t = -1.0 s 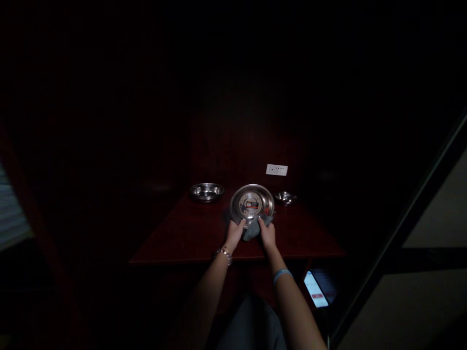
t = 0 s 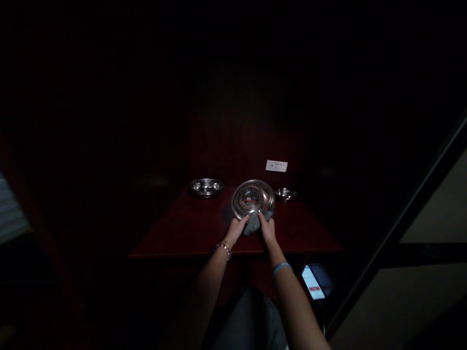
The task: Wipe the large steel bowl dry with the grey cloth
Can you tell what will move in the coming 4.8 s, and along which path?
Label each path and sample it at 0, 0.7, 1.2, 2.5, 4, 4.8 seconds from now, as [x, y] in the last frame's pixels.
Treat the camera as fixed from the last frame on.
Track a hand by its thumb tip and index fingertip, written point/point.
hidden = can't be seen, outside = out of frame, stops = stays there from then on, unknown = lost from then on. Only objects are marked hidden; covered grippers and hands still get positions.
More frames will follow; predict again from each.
left hand: [249, 216]/[248, 209] [253, 215]/[250, 207] [236, 206]/[237, 204] [250, 215]/[247, 208] [247, 212]/[242, 205] [244, 209]/[238, 202]

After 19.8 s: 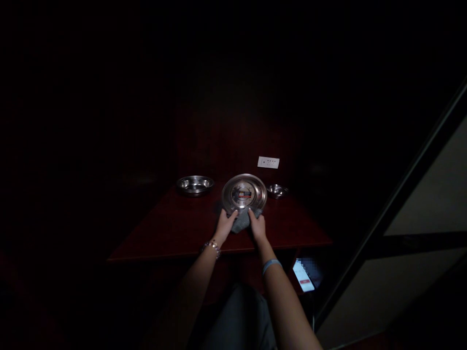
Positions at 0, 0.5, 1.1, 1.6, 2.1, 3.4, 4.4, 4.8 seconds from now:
left hand: [238, 211]/[234, 205] [230, 206]/[228, 201] [240, 213]/[235, 205] [234, 210]/[229, 201] [234, 207]/[230, 201] [230, 211]/[229, 205] stops

